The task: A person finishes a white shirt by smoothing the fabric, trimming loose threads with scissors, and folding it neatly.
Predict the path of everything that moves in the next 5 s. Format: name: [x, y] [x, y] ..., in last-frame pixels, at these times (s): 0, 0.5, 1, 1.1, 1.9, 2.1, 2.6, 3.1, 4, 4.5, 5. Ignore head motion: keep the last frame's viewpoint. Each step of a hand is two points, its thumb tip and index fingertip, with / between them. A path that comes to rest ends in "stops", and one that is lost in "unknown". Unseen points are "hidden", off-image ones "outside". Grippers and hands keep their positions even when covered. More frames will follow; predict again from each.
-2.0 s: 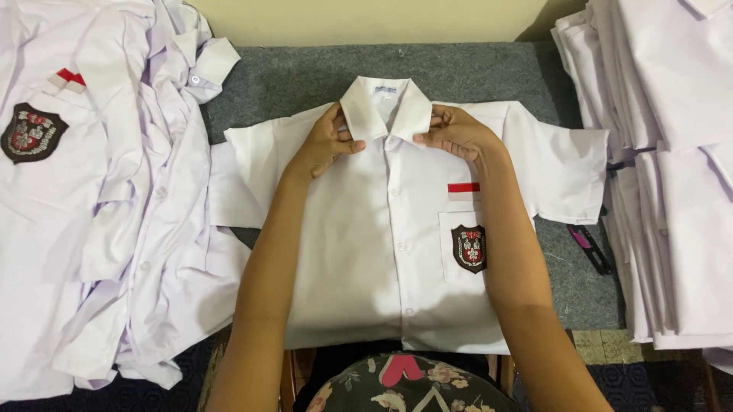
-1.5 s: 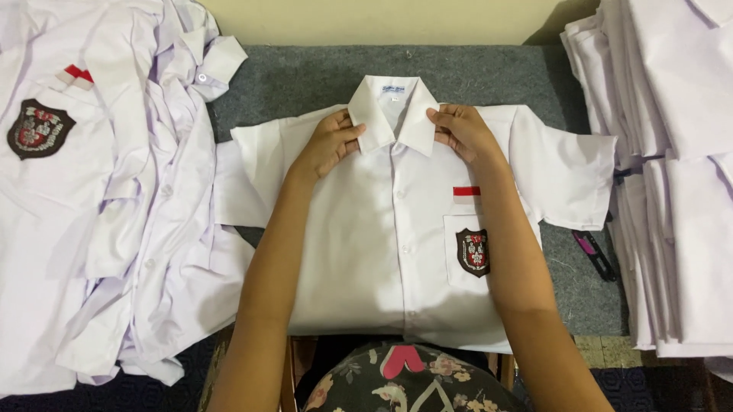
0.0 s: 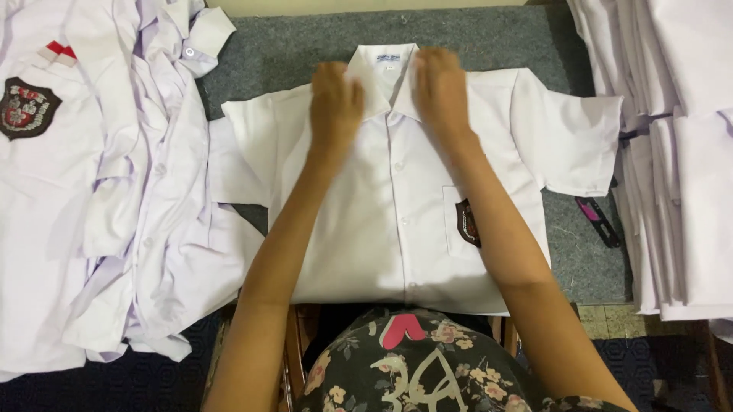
left hand: [353, 81]/[346, 72] [374, 75]/[364, 49] [284, 87]/[278, 61] [263, 83]/[243, 63] [402, 103]/[394, 78] [423, 79]/[407, 60] [420, 74]/[415, 74] [422, 73]/[416, 69] [422, 71]/[408, 79] unknown
right hand: [423, 60]/[417, 78] [399, 66]/[408, 45] [479, 78]/[484, 51] [481, 71]/[496, 43] [392, 217]/[374, 195] [366, 268]/[345, 233] [365, 287]/[344, 248] [410, 256]/[408, 210] [397, 254]/[394, 232] [413, 309]/[430, 302] [420, 291]/[423, 287]

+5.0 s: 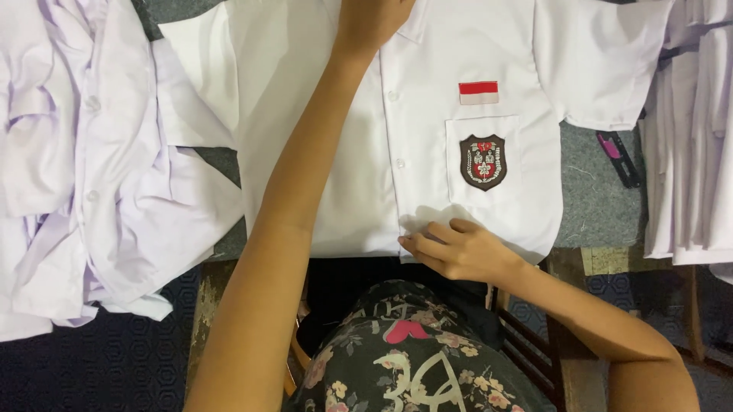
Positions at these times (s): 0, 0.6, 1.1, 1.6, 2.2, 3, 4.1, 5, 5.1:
white short-sleeved shirt with badge: [397, 135] [395, 120] [387, 116] [380, 112] [380, 112] [378, 119] [378, 112] stops
black and pink thread snips: [617, 158] [617, 158] [617, 158] [602, 147] [540, 158] [546, 164] [410, 146] [399, 152] [398, 152]
left hand: [394, 32]/[384, 37] [376, 48]/[363, 55] unknown
right hand: [410, 247]/[413, 243] [464, 189]/[477, 190] [487, 146]/[483, 140] [609, 168]/[619, 146] [502, 172]/[550, 161] [515, 175]/[543, 171] [408, 156]/[408, 140] [400, 157]/[397, 143] [401, 156]/[397, 143]

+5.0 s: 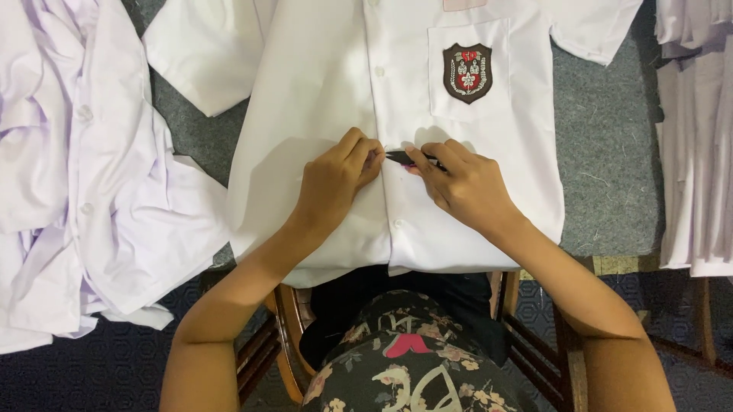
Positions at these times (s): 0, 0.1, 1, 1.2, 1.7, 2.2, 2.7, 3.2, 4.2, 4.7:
white short-sleeved shirt with badge: [387, 114] [387, 115] [387, 113] [392, 112] [386, 126] [386, 130] [384, 133] [385, 128] [385, 123] [384, 121]
black and pink thread snips: [412, 159] [412, 160] [528, 116] [601, 130] [610, 140] stops
left hand: [381, 157]/[374, 156] [382, 157]/[374, 156] [385, 161]/[386, 139] [406, 220]/[412, 170] [392, 269]/[412, 243] [375, 263]/[376, 244] [310, 213]/[314, 210] [340, 240]/[341, 233] [314, 206]/[331, 211] [378, 262]/[366, 252]
right hand: [413, 163]/[410, 148] [413, 162]/[409, 149] [522, 133]/[532, 111] [595, 132]/[603, 115] [428, 223]/[427, 176] [406, 272]/[407, 207] [450, 225]/[445, 215] [400, 262]/[391, 258] [417, 213]/[415, 205] [412, 219]/[408, 210]

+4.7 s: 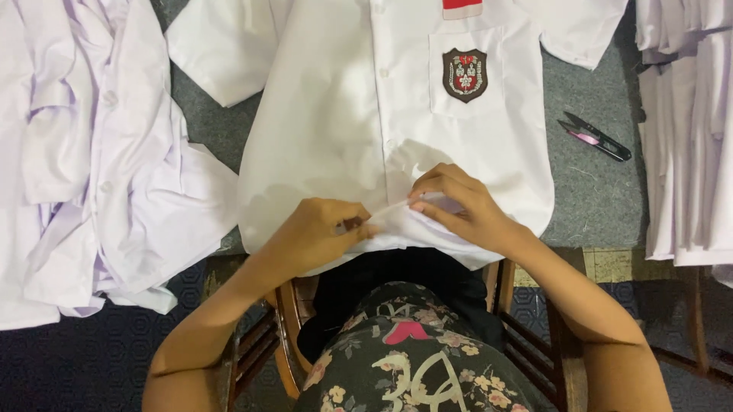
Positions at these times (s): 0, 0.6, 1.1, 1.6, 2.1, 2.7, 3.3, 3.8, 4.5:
white short-sleeved shirt with badge: [389, 112] [389, 115] [388, 117] [387, 114] [387, 111] [384, 110] [387, 110] [317, 130] [349, 131]
left hand: [381, 242]/[370, 235] [311, 191]/[300, 179] [246, 169]/[232, 158] [254, 148]/[249, 148] [297, 72]/[315, 37] outside outside outside outside
right hand: [414, 204]/[410, 195] [427, 258]/[400, 215] [395, 293]/[395, 277] [461, 198]/[462, 197] [518, 178]/[543, 178] [520, 199]/[528, 166] [492, 197]/[499, 180] [375, 225]/[406, 199] [427, 174]/[436, 158]

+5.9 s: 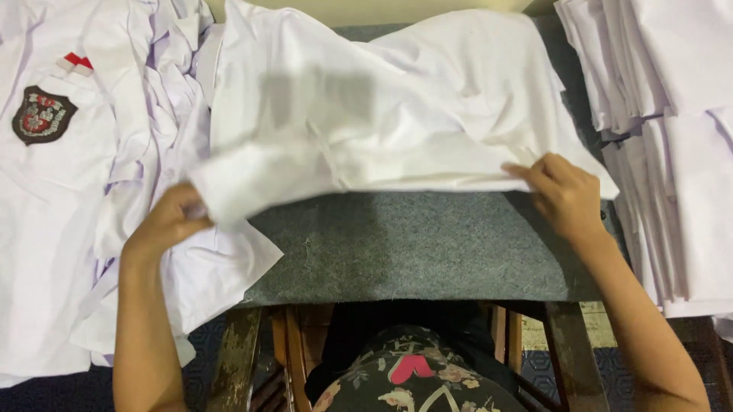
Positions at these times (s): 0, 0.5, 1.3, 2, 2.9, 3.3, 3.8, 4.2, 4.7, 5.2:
white short-sleeved shirt with badge: [389, 109] [396, 145] [404, 170] [402, 178] [399, 177] [407, 174] [390, 185] stops
left hand: [216, 224]/[224, 191] [231, 289]/[297, 261] [247, 235]/[230, 224] [225, 268]/[206, 266] [238, 166]/[213, 178] [245, 166]/[218, 179] [180, 183]/[149, 162] [210, 225]/[147, 204] [228, 116]/[213, 102] [268, 67]/[239, 72]
right hand: [526, 170]/[517, 169] [564, 216]/[535, 197] [612, 224]/[615, 213] [591, 246]/[607, 258] [576, 173]/[592, 191] [587, 172]/[597, 181] [588, 190]/[601, 197] [591, 224]/[609, 229] [567, 133]/[570, 140] [532, 55]/[538, 54]

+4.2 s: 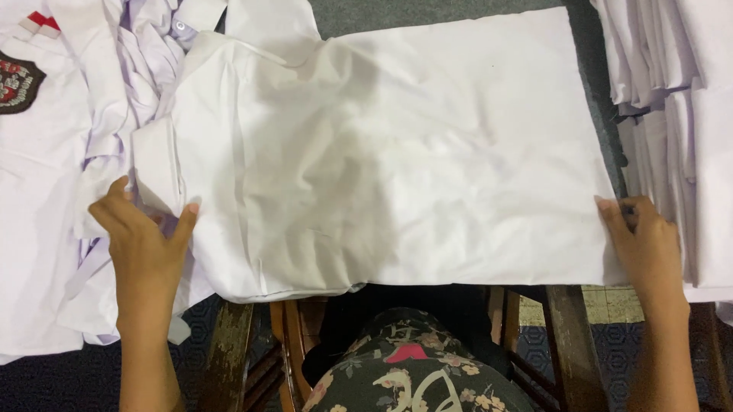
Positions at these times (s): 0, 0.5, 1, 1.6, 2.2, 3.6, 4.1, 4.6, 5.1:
white short-sleeved shirt with badge: [389, 160] [390, 163] [392, 166] [400, 164] [410, 148] [413, 162] [412, 165] [405, 165] [395, 152]
left hand: [194, 202]/[125, 180] [210, 82]/[193, 66] [258, 29]/[226, 34] [269, 4]/outside outside outside/[226, 3] outside outside [371, 62]/[366, 31]
right hand: [601, 204]/[619, 210] [582, 105]/[585, 112] [548, 16]/[555, 16] outside outside [524, 4]/[544, 14] outside outside [413, 76]/[415, 51]

